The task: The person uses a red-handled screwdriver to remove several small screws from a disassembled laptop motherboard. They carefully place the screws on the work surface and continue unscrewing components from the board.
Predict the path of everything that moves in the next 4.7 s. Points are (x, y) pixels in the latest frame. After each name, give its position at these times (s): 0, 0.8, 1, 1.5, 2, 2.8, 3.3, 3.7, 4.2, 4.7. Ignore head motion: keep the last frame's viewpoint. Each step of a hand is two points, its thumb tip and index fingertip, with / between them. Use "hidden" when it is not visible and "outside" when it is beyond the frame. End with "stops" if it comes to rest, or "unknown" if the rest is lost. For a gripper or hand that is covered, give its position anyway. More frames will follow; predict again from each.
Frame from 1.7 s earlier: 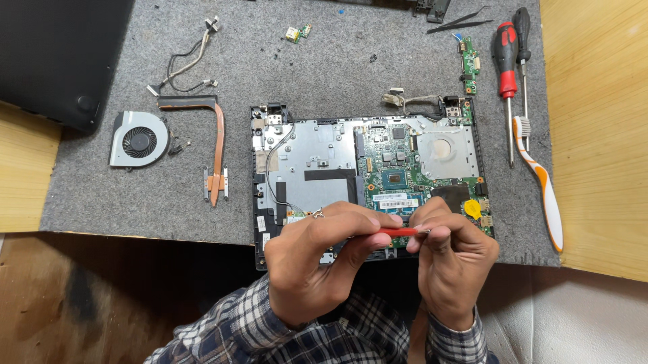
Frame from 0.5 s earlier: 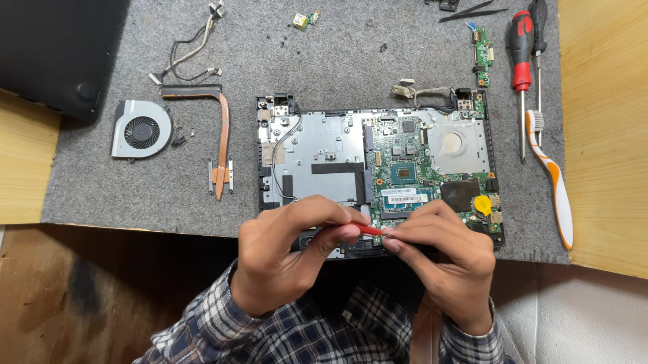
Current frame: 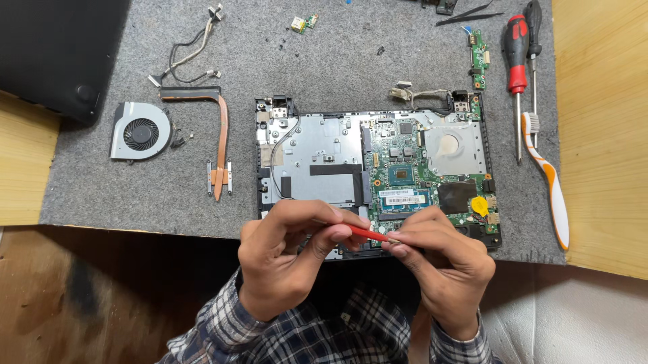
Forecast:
small red precision screwdriver: (367, 234) (371, 229) (370, 227) (368, 226) hidden hidden (389, 238) (384, 237) (393, 237) (391, 238)
left hand: (343, 232)/(337, 220) (360, 232)/(360, 224) (358, 232)/(355, 223) (357, 232)/(357, 223) (367, 272)/(380, 260) (391, 266)/(389, 254) (380, 251)/(378, 248) (374, 247)/(374, 237) (385, 251)/(385, 243) (382, 249)/(380, 241)
right hand: (389, 245)/(393, 235) (382, 234)/(384, 230) (379, 231)/(382, 225) (378, 229)/(377, 222) (379, 249)/(373, 232) (382, 247)/(371, 229) (371, 248)/(384, 230) (372, 247)/(386, 234) (373, 245)/(384, 234) (372, 239)/(385, 229)

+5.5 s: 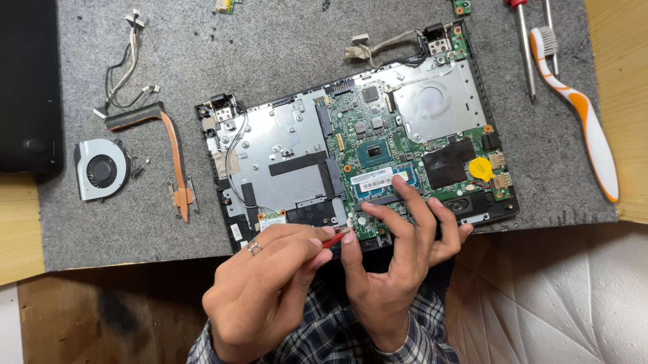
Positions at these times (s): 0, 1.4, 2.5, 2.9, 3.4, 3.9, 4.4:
left hand: (322, 253)/(316, 251) (328, 251)/(332, 243) (331, 251)/(335, 243) (328, 252)/(332, 244) (333, 249)/(333, 241) (331, 253)/(335, 242) (331, 257)/(341, 236)
right hand: (349, 228)/(363, 212) (348, 233)/(358, 216) (349, 235)/(363, 216) (350, 232)/(364, 216) (348, 234)/(364, 215) (351, 234)/(363, 215) (352, 242)/(356, 226)

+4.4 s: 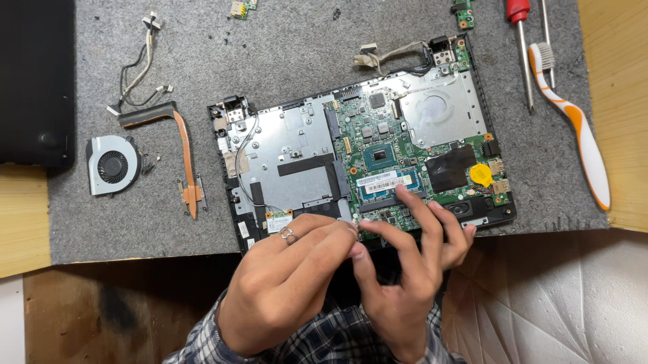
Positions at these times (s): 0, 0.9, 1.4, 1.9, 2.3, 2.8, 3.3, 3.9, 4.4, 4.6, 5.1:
left hand: (343, 254)/(351, 234) (355, 238)/(353, 223) (358, 245)/(368, 234) (356, 235)/(367, 222) (366, 261)/(368, 205) (367, 249)/(378, 220) (380, 272)/(389, 238) (369, 249)/(362, 233) (374, 244)/(362, 231) (384, 238)/(358, 232) (382, 239)/(361, 230)
right hand: (358, 243)/(362, 227) (356, 234)/(351, 217) (349, 241)/(373, 235) (346, 232)/(373, 228) (349, 245)/(360, 234) (360, 239)/(374, 224) (354, 245)/(374, 236) (351, 255)/(367, 233) (355, 229)/(378, 232) (356, 229)/(390, 235) (355, 233)/(390, 236)

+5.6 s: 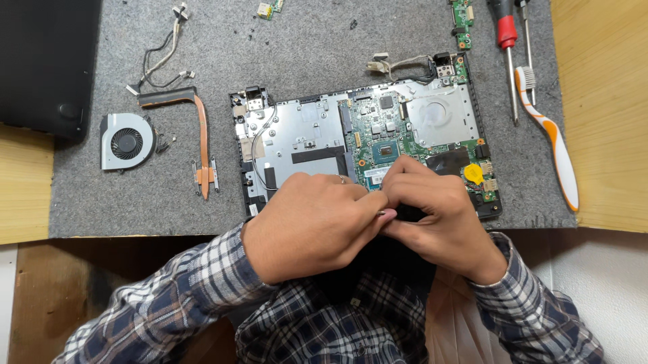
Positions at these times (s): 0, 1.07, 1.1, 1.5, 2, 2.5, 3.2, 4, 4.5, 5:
small red precision screwdriver: hidden (255, 121) (252, 119) (256, 125) (267, 123) (270, 126) (273, 130) (271, 117) (285, 52) (332, 6)
left hand: (389, 219)/(367, 212) (266, 111)/(247, 147) (261, 108)/(241, 144) (270, 114)/(250, 146) (284, 112)/(259, 145) (288, 116)/(265, 143) (292, 119)/(268, 144) (284, 110)/(274, 125) (296, 50)/(298, 55) (340, 9)/(346, 4)
right hand: (367, 212)/(392, 219) (437, 178)/(433, 159) (436, 178)/(432, 159) (426, 201)/(431, 161) (420, 207)/(423, 165) (423, 200)/(422, 171) (413, 208)/(410, 169) (422, 82)/(421, 61) (405, 34)/(400, 33) (398, 43)/(392, 41)

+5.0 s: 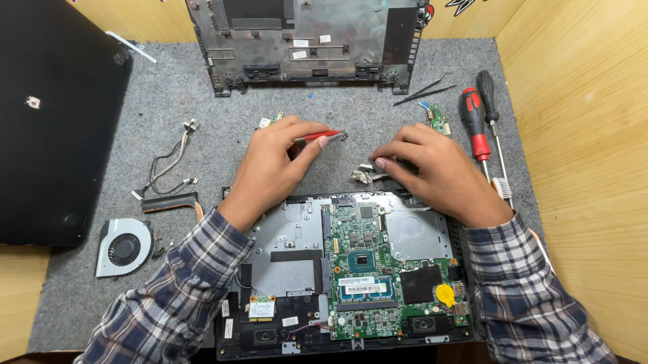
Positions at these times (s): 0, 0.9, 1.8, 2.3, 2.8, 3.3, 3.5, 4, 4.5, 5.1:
small red precision screwdriver: (319, 135) (324, 145) (321, 163) (323, 163) (324, 163) (324, 162) (324, 163) (324, 161) (322, 162) (341, 211)
left hand: (325, 140)/(332, 132) (332, 151)/(339, 141) (327, 170)/(329, 170) (327, 168)/(333, 169) (328, 168)/(332, 166) (328, 168)/(333, 167) (328, 168)/(332, 166) (328, 167)/(332, 167) (328, 167)/(334, 167) (348, 216)/(346, 218)
right hand: (378, 164)/(375, 159) (375, 160)/(374, 145) (366, 168)/(363, 162) (366, 169)/(363, 163) (365, 169)/(364, 164) (365, 169)/(363, 165) (365, 170)/(363, 165) (365, 170)/(363, 165) (366, 168)/(364, 164) (372, 165)/(370, 160)

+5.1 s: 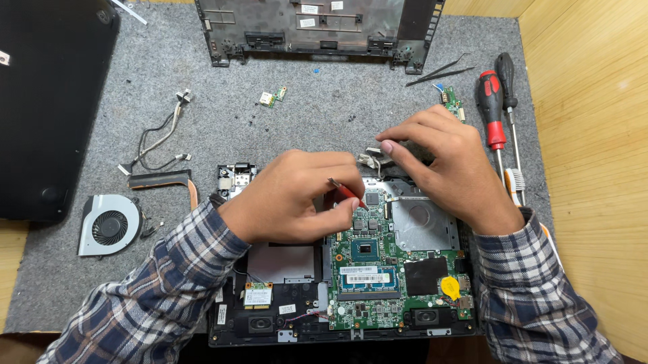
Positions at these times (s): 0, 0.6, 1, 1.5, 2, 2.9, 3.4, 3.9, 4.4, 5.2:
small red precision screwdriver: (348, 194) (368, 215) (369, 216) (358, 215) (339, 222) (330, 326) (333, 328) stops
left hand: (356, 201)/(353, 203) (374, 224)/(374, 220) (375, 225)/(375, 221) (369, 226)/(367, 227) (353, 237)/(355, 240) (339, 334)/(342, 327) (343, 337)/(346, 332) stops
right hand: (382, 146)/(380, 141) (384, 148)/(384, 144) (385, 151)/(383, 145) (378, 160)/(374, 155) (373, 169)/(366, 161) stops

